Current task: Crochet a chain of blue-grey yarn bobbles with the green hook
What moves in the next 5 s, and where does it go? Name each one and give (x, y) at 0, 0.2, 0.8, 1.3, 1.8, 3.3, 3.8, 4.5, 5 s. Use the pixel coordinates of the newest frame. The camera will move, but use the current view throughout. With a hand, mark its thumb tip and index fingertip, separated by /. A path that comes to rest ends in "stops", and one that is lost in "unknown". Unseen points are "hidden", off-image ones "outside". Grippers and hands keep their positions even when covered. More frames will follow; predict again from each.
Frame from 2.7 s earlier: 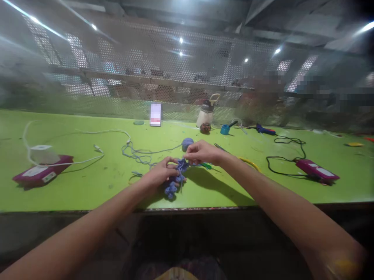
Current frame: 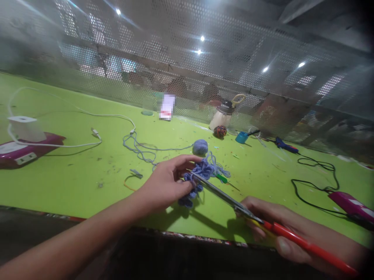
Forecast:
blue-grey crocheted bobble chain: (193, 184) (194, 184) (193, 188) (193, 191) (194, 191) (183, 192) (175, 198) (180, 244) (164, 220)
scissors with red and yellow handles: (251, 216) (252, 216) (250, 214) (250, 219) (250, 220) (253, 183) stops
left hand: (197, 185)/(203, 162) (198, 184)/(203, 161) (202, 180)/(201, 162) (203, 184)/(204, 164) (203, 185)/(203, 165) (191, 187)/(192, 171) (182, 195)/(184, 167) (127, 192)/(150, 157) (196, 222)/(170, 154)
right hand: (268, 242)/(242, 228) (268, 238)/(244, 230) (270, 235)/(245, 230) (260, 247)/(247, 237) (251, 241)/(249, 240) (213, 171)/(211, 165) (232, 144)/(229, 146) unknown

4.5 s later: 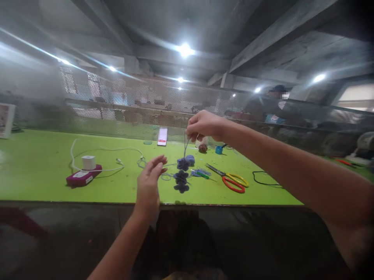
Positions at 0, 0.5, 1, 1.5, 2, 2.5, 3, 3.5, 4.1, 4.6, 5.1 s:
blue-grey crocheted bobble chain: (182, 177) (176, 174) (186, 183) (184, 180) (185, 179) (189, 187) (195, 192) (192, 196) (187, 181) (175, 164) (162, 156)
left hand: (165, 166)/(168, 158) (188, 181)/(174, 158) (192, 196)/(189, 183) (187, 200)/(186, 182) (182, 202)/(186, 180) (180, 165)/(197, 172) (194, 174)/(198, 172) (187, 168)/(203, 174) (189, 167)/(191, 169) (177, 150)/(179, 151) (164, 145)/(167, 147)
right hand: (186, 136)/(190, 135) (177, 133)/(179, 133) (186, 136)/(188, 135) (186, 135)/(190, 135) (190, 129)/(191, 129) (195, 135)/(195, 137) (201, 141)/(201, 143) (196, 143)/(197, 144) (190, 143)/(191, 143) (177, 133)/(176, 136) (164, 136)/(165, 137)

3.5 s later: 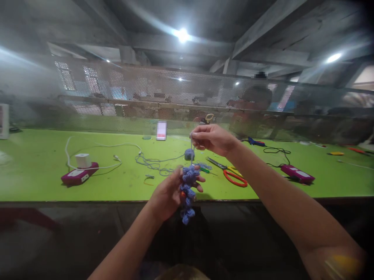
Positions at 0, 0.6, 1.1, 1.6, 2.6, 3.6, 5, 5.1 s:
blue-grey crocheted bobble chain: (188, 194) (184, 178) (173, 160) (161, 151) (155, 151) (153, 152) (153, 156) (153, 155)
left hand: (182, 165)/(200, 170) (186, 163)/(188, 165) (174, 145)/(176, 146) (162, 139)/(165, 142) (157, 151)/(154, 151) (150, 154)/(149, 153) (150, 156)/(151, 159) (150, 156)/(151, 158)
right hand: (191, 137)/(194, 138) (187, 136)/(188, 137) (175, 127)/(174, 130) (162, 131)/(163, 132) (159, 136)/(161, 136) (157, 156)/(155, 156) (153, 153)/(151, 154) (153, 152)/(152, 152)

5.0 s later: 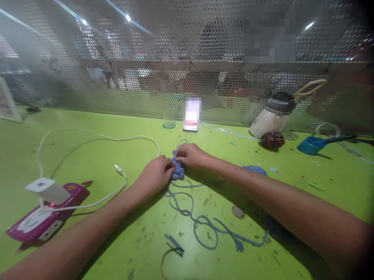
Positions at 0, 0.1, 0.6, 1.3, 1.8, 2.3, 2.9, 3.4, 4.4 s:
blue-grey crocheted bobble chain: (177, 166) (177, 164) (178, 163) (181, 163) (183, 164) (183, 165) (184, 165) (183, 164) (187, 162)
left hand: (173, 169)/(174, 173) (172, 168)/(174, 171) (182, 172)/(179, 170) (180, 154)/(184, 150) (182, 158)/(184, 160) (178, 160)/(184, 160) (178, 161)/(184, 160) (176, 157)/(180, 156) (198, 151)/(191, 148)
right hand: (177, 159)/(175, 159) (178, 157)/(176, 156) (183, 159)/(182, 158) (187, 152)/(188, 150) (187, 150)/(187, 147) (189, 150)/(188, 147) (190, 151)/(191, 149) (189, 152)/(189, 148) (186, 140)/(189, 137)

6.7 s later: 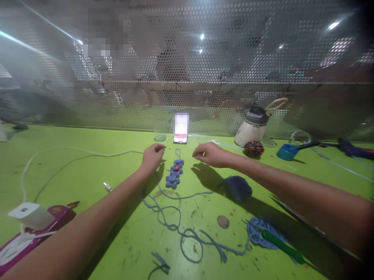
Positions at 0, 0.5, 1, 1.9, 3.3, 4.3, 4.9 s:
blue-grey crocheted bobble chain: (175, 173) (175, 173) (175, 173) (175, 173) (177, 169) (135, 163) (133, 164)
left hand: (167, 148)/(167, 148) (165, 171)/(167, 170) (175, 203)/(176, 202) (167, 174)/(165, 168) (173, 183)/(175, 176) (131, 172)/(128, 168) (126, 159)/(123, 157)

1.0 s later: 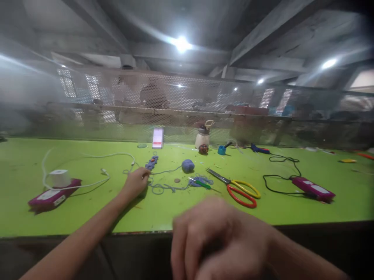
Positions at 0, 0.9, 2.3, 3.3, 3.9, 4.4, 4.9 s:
blue-grey crocheted bobble chain: (152, 163) (152, 163) (155, 164) (123, 161) (121, 162) (122, 162) (128, 159)
left hand: (151, 173)/(152, 174) (147, 162)/(146, 159) (151, 169)/(152, 166) (120, 165)/(118, 163) (117, 157)/(114, 156) (122, 153)/(119, 153) (128, 158)/(125, 156)
right hand: outside (207, 165)/(208, 171) (152, 152)/(155, 151) (125, 149)/(128, 148) (130, 150)/(133, 149) (123, 152)/(127, 151) (126, 150)/(129, 149)

